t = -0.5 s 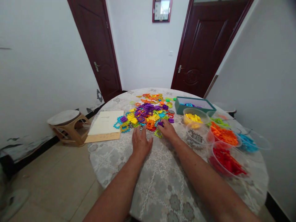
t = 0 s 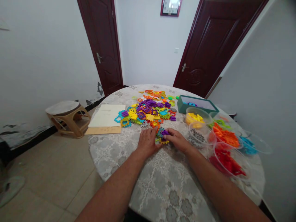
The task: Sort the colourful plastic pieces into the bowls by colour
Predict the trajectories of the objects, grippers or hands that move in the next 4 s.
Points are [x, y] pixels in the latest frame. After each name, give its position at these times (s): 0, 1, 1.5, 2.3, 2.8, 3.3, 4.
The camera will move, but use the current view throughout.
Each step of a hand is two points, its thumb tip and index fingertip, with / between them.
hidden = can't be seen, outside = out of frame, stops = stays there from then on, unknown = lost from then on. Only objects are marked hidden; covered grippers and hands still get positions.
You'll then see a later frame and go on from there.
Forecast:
purple ridged piece: [165, 133] [173, 136] [170, 144] [170, 141] [166, 141] [165, 141] [174, 137]
purple ridged piece: hidden [170, 150] [166, 147] [165, 143] [163, 143] [164, 142] [171, 139]
small blue gear piece: [160, 131] [171, 135] stops
yellow square frame piece: [163, 141] [161, 147] [160, 147] [157, 142] [158, 142] [158, 141] [156, 147]
left hand: [162, 144]/[158, 127] [167, 155]/[169, 139] [160, 143]/[163, 143] [162, 146]/[167, 139] [161, 145]/[168, 138] [164, 145]/[166, 132] [163, 135]/[163, 130]
right hand: [164, 137]/[164, 136] [174, 138]/[174, 138] [173, 146]/[170, 144] [173, 144]/[168, 137] [173, 144]/[165, 136] [169, 145]/[166, 137] [178, 143]/[174, 133]

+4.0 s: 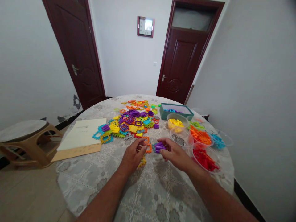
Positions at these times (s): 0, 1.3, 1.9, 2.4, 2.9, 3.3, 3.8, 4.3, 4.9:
purple ridged piece: [160, 146] [173, 110] stops
purple ridged piece: [158, 149] [182, 111] stops
small blue gear piece: [155, 146] [155, 146] [155, 146] [213, 128] hidden hidden hidden hidden hidden
yellow square frame piece: [142, 162] [142, 162] [142, 162] [141, 158] [141, 158] [141, 154] [142, 152] [147, 156] [150, 155]
lime green square frame piece: hidden [142, 156] [141, 155] [141, 154] [139, 154] [139, 153] [140, 150] [145, 154] [147, 153]
left hand: [147, 147]/[147, 141] [138, 149]/[141, 145] [144, 150]/[145, 146] [140, 150]/[140, 142] [141, 168]/[143, 149] [141, 157]/[140, 149] [143, 156]/[141, 149] [146, 159]/[148, 149] [147, 158]/[151, 147]
right hand: [161, 152]/[157, 142] [160, 146]/[155, 140] [159, 146]/[157, 144] [218, 130]/[215, 127] [217, 138]/[210, 132] [216, 151]/[207, 146] [240, 137]/[231, 134] [180, 158]/[174, 153] [155, 156]/[151, 151]

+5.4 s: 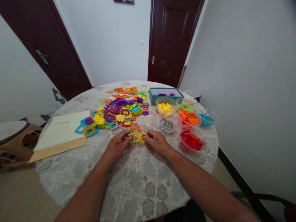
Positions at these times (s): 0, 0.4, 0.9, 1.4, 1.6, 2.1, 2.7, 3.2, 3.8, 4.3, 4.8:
yellow square frame piece: [141, 138] [141, 139] [142, 138] [159, 111] [165, 101] hidden hidden hidden hidden hidden hidden
lime green square frame piece: [133, 136] [133, 137] [130, 137] [131, 138] [129, 138] [127, 137] stops
orange square frame piece: [139, 132] [139, 132] [139, 132] [139, 132] [139, 132] [139, 132] [134, 129] [133, 129] [189, 114] [196, 119] [192, 118]
orange square frame piece: [135, 126] [135, 126] [135, 126] [135, 126] [135, 126] [135, 126] [136, 125] [135, 125] [191, 111] [198, 117] [194, 116]
left hand: [135, 137]/[135, 133] [134, 138]/[134, 132] [129, 136]/[129, 131] [130, 137]/[130, 133] [128, 137]/[130, 133] [125, 136]/[126, 131] stops
right hand: [143, 138]/[142, 138] [145, 138]/[142, 139] [146, 136]/[143, 133] [163, 114]/[160, 110] [169, 105]/[167, 98] [142, 129]/[140, 124] [138, 127]/[137, 125] [137, 127]/[136, 126] [193, 114]/[189, 112] [205, 115]/[198, 116] [200, 116]/[194, 114]

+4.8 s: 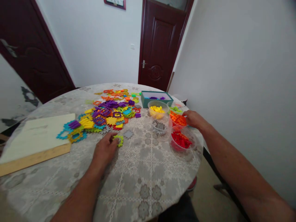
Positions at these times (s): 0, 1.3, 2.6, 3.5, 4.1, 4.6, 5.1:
lime green square frame piece: [119, 141] [171, 104] hidden hidden hidden hidden hidden
purple ridged piece: [74, 125] [74, 125] [74, 126] [100, 134] [130, 139] [126, 143] [121, 143]
blue square frame pieces: [65, 131] [65, 131] [79, 139] [107, 139] [127, 139] [120, 142] [118, 142]
yellow ridged piece: hidden hidden hidden [108, 136] [134, 135] [128, 136] [126, 136]
left hand: [118, 139]/[118, 135] [124, 140]/[125, 138] [79, 126]/[75, 123] [106, 136]/[101, 132] [132, 141]/[129, 134] [125, 141]/[124, 136] [124, 141]/[123, 137]
right hand: [189, 118]/[183, 116] [175, 105]/[174, 103] [129, 145]/[127, 137] [130, 143]/[128, 136] [137, 140]/[131, 132] [133, 138]/[130, 133] [129, 140]/[130, 133]

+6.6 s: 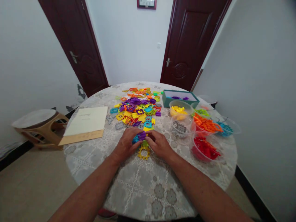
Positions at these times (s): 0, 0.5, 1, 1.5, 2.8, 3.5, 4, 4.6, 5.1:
purple ridged piece: [142, 136] [153, 122] hidden hidden hidden hidden hidden hidden hidden
lime green square plate piece: [145, 144] [145, 144] [145, 144] [145, 144] [145, 144] [148, 144] [149, 136] [150, 133] [195, 106]
left hand: [141, 141]/[143, 132] [135, 135]/[136, 131] [131, 133]/[133, 130] [133, 135]/[135, 131] [134, 135]/[135, 132] [136, 138]/[138, 131] [141, 140]/[139, 133] [141, 141]/[140, 134] [140, 138]/[139, 133]
right hand: [147, 138]/[145, 134] [157, 124]/[156, 124] [160, 112]/[157, 111] [146, 132]/[147, 129] [157, 122]/[152, 120] [150, 142]/[151, 137] [155, 135]/[153, 135] [154, 133]/[152, 132] [200, 108]/[197, 106]

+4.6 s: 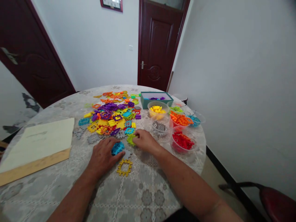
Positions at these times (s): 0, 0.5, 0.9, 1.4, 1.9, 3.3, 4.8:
yellow square frame piece: [124, 168] [124, 168] [124, 168] [124, 168] [123, 164] [126, 145] hidden
lime green square plate piece: [131, 140] [170, 106] [175, 110] hidden hidden hidden hidden
left hand: [122, 152]/[120, 143] [121, 148]/[119, 143] [117, 147]/[118, 142] [117, 150]/[119, 142] [117, 151]/[120, 140] [110, 145]/[113, 142] [109, 147]/[114, 138]
right hand: [135, 140]/[133, 138] [175, 107]/[172, 105] [178, 102]/[175, 100] [127, 158]/[127, 150] [129, 155]/[127, 151] [133, 145]/[133, 144] [147, 112]/[145, 107]

